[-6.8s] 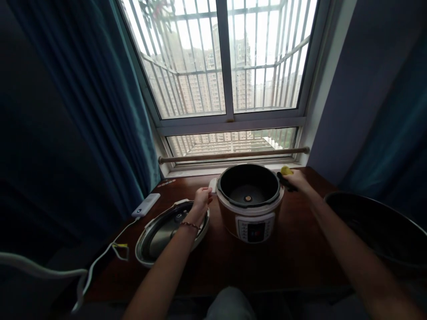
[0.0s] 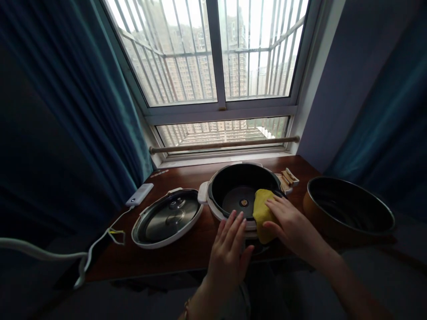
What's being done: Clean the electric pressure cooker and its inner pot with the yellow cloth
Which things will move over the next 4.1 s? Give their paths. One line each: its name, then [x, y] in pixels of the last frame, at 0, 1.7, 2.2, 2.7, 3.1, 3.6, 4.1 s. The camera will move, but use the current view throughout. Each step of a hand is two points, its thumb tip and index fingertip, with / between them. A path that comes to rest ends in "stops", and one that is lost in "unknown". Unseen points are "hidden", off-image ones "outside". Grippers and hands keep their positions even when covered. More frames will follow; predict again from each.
yellow cloth: [264, 213] [258, 221] [261, 214] [263, 208] [265, 203] [253, 223] [264, 211]
right hand: [266, 223]/[265, 204] [253, 239]/[261, 225] [263, 216]/[271, 220] unknown

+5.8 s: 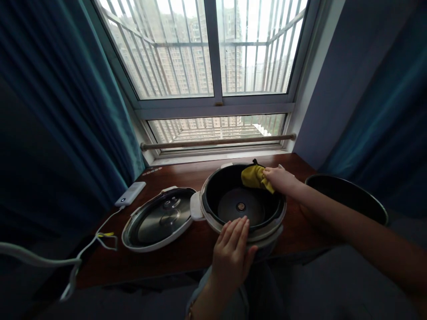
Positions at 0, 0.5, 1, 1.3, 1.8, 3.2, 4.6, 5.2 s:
yellow cloth: [256, 178] [270, 211] [255, 223] [232, 236] [224, 213] [233, 177] [223, 212] [257, 212]
left hand: [254, 245]/[251, 222] [253, 247]/[251, 223] [254, 250]/[253, 222] [285, 243]/[273, 216] [227, 224]/[231, 222] [230, 162]/[232, 163] [215, 198]/[214, 198] [266, 226]/[268, 226]
right hand: [268, 177]/[265, 178] [275, 222]/[272, 220] [252, 224]/[250, 233] [277, 204]/[270, 202] [277, 204]/[272, 212] stops

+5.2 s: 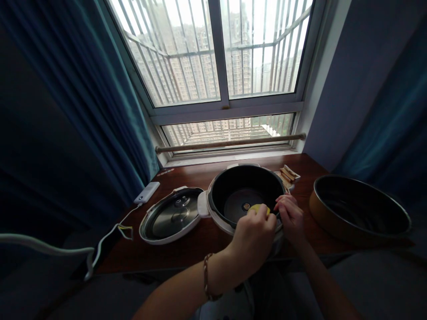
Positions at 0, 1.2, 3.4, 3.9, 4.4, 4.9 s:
yellow cloth: [259, 211] [252, 234] [264, 189] [238, 218] [241, 227] [240, 228]
left hand: [268, 225]/[270, 225] [223, 222]/[232, 208] [225, 221]/[232, 218] [224, 214]/[233, 212] [260, 217]/[254, 225] [267, 219]/[256, 226]
right hand: [281, 204]/[277, 214] [248, 223]/[257, 233] [273, 200]/[270, 202] [242, 220]/[245, 228] [259, 216]/[256, 229] [274, 205]/[267, 206]

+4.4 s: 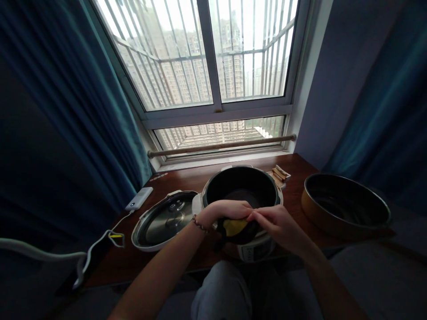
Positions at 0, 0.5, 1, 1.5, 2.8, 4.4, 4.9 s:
yellow cloth: [235, 228] [235, 228] [231, 224] hidden [224, 196] [244, 219] [241, 206]
left hand: [253, 217]/[248, 224] [260, 218]/[250, 226] [242, 221]/[239, 222] unknown
right hand: [251, 215]/[249, 228] [266, 204]/[260, 205] [267, 205]/[261, 208] [267, 205]/[262, 208] [267, 205]/[263, 210] [240, 208]/[244, 208] unknown

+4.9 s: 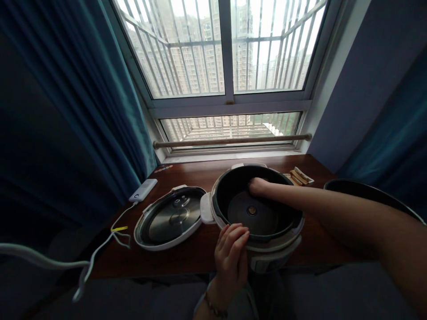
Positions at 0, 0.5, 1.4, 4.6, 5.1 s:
yellow cloth: [254, 209] [250, 196] [260, 223] hidden [254, 226]
left hand: [241, 249]/[250, 236] [240, 248]/[250, 235] [242, 248]/[252, 237] [255, 217]/[253, 215] [253, 227]/[255, 232]

